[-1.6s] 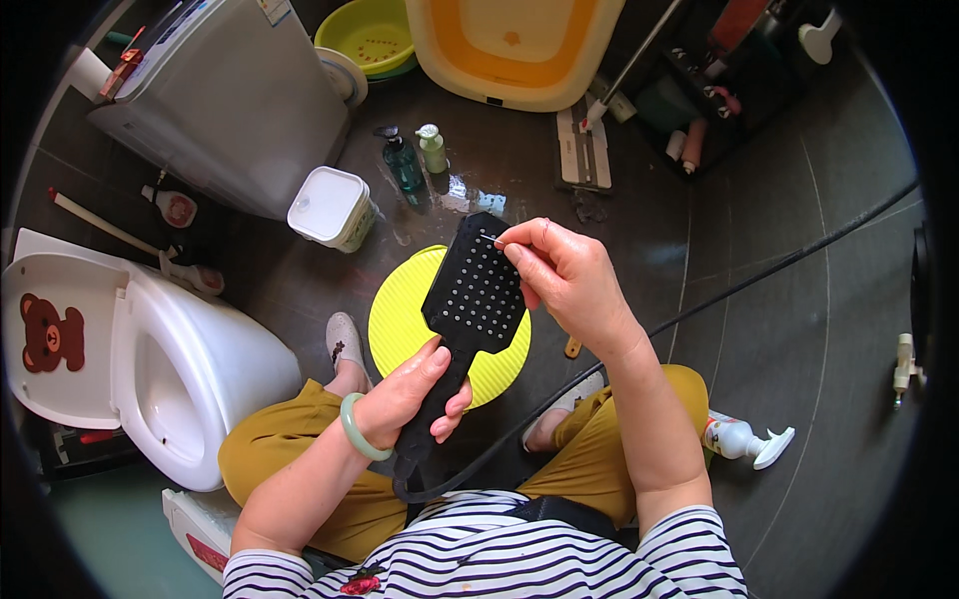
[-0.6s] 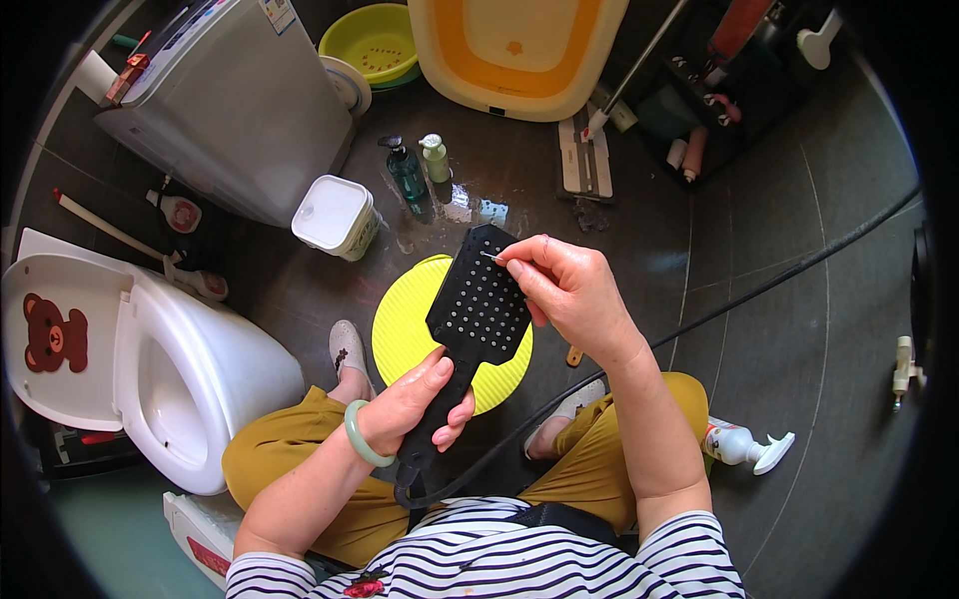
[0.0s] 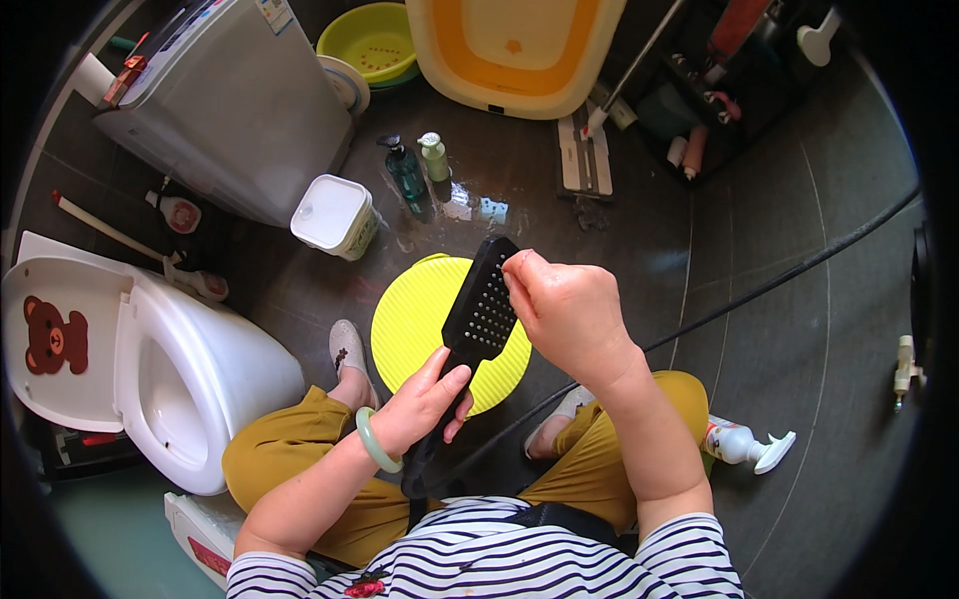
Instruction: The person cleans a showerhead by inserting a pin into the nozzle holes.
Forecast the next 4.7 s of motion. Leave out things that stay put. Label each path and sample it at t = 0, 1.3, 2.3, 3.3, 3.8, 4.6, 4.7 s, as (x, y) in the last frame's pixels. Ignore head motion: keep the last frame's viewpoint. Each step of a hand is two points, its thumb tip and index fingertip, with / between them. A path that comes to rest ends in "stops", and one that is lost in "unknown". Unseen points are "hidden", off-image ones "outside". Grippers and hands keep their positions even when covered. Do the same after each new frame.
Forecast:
left hand: (451, 343)/(462, 337) (454, 340)/(461, 336) (437, 330)/(454, 340) (441, 336)/(455, 346) (435, 336)/(460, 345) (449, 347)/(453, 352) (451, 351)/(450, 355)
right hand: (503, 252)/(507, 250) (505, 249)/(506, 257) (505, 233)/(500, 235) (507, 243)/(502, 243) (505, 242)/(501, 243) (510, 247)/(509, 237) (513, 252)/(519, 252)

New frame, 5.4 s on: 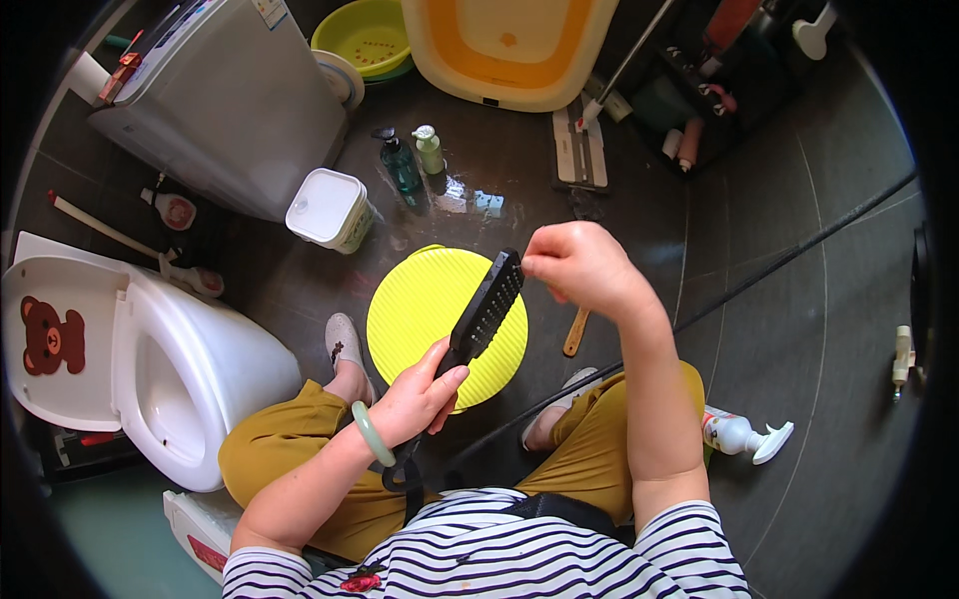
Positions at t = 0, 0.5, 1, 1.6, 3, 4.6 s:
black handheld showerhead: (479, 320) (475, 321) (465, 302) (472, 315) stops
small thin cleaning pin: (518, 265) (511, 265) (519, 217) (492, 251) hidden (499, 252)
left hand: (453, 345)/(449, 333) (448, 342)/(446, 334) (431, 319)/(445, 328) (430, 335)/(449, 347) stops
right hand: (519, 241)/(520, 248) (514, 238)/(516, 243) (516, 212)/(518, 221) (501, 240)/(497, 235) unknown

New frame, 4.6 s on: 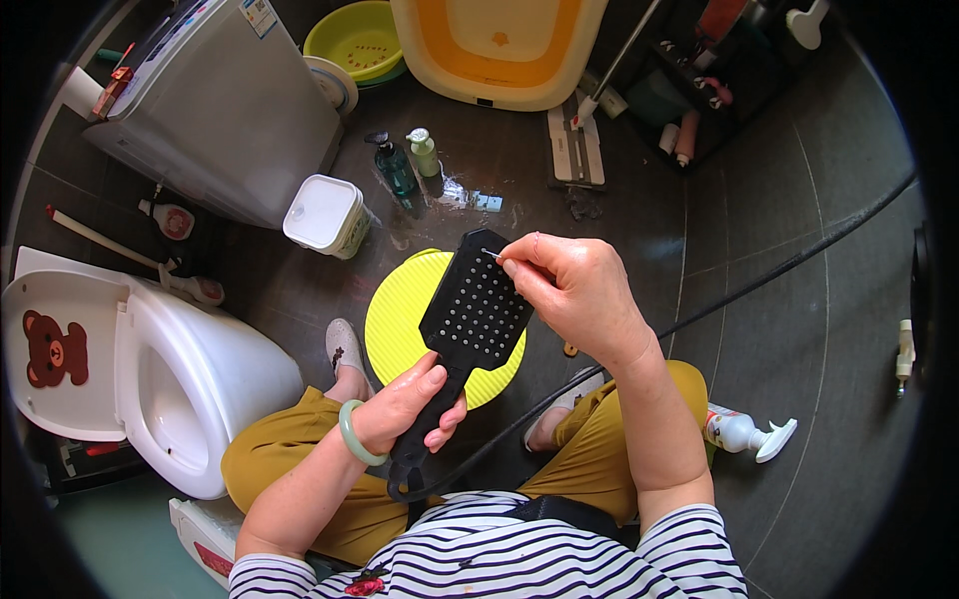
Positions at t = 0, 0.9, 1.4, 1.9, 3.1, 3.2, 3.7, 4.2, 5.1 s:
black handheld showerhead: (470, 319) (470, 314) (474, 318) (456, 306) (469, 327) (469, 327) (468, 325) (463, 319) (472, 323)
left hand: (432, 341)/(447, 355) (443, 344)/(449, 343) (449, 344)/(453, 342) (418, 319)/(436, 364) (421, 344)/(451, 369) (422, 343)/(452, 365) (437, 350)/(441, 355) stops

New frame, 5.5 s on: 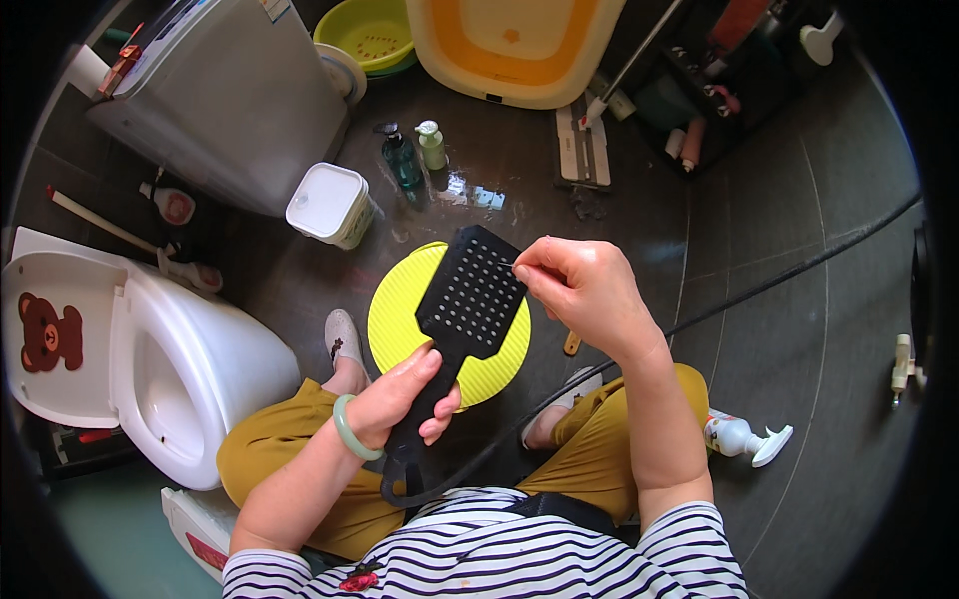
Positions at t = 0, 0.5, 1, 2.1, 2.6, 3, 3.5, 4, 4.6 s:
small thin cleaning pin: (512, 268) (497, 253) (496, 253) (498, 255) (499, 255) (503, 260) (509, 266) (505, 263) (497, 244)
left hand: (427, 327)/(450, 345) (429, 330)/(451, 350) (429, 331)/(449, 353) (433, 335)/(452, 348) (432, 334)/(452, 349) (432, 335)/(452, 349) (440, 342)/(445, 341) (440, 343)/(448, 330) (419, 319)/(451, 347)

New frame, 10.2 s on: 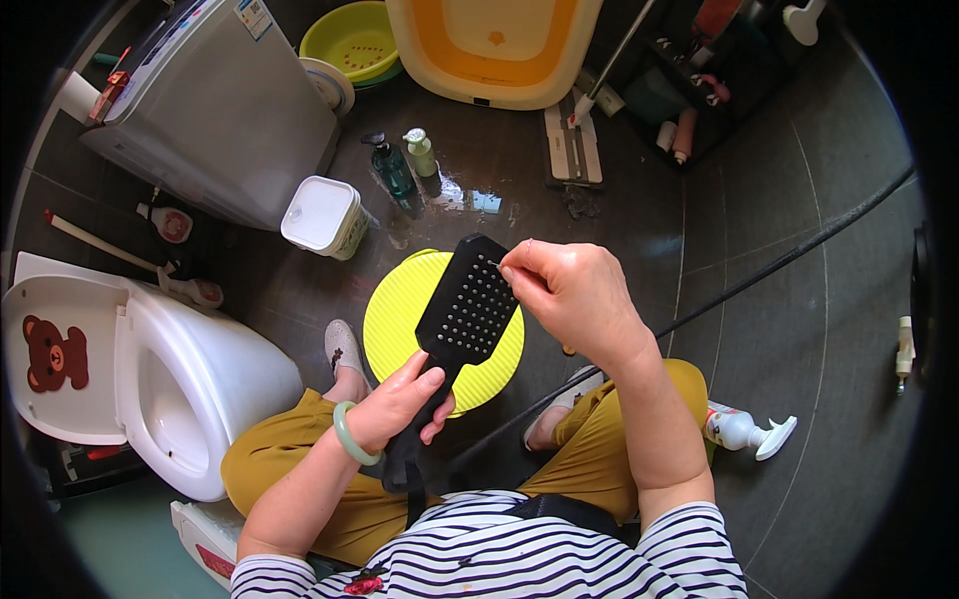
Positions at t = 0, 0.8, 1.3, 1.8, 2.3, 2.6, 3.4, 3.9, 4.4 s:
small thin cleaning pin: (498, 267) (506, 270) (507, 265) (511, 269) (493, 247) (487, 253) (488, 256) stops
left hand: (430, 342)/(438, 356) (439, 346)/(443, 326) (441, 344)/(443, 342) (443, 342)/(443, 342) (409, 323)/(439, 341) (410, 323)/(427, 388) (416, 332)/(442, 353) (415, 329)/(433, 383) (417, 337)/(445, 348)

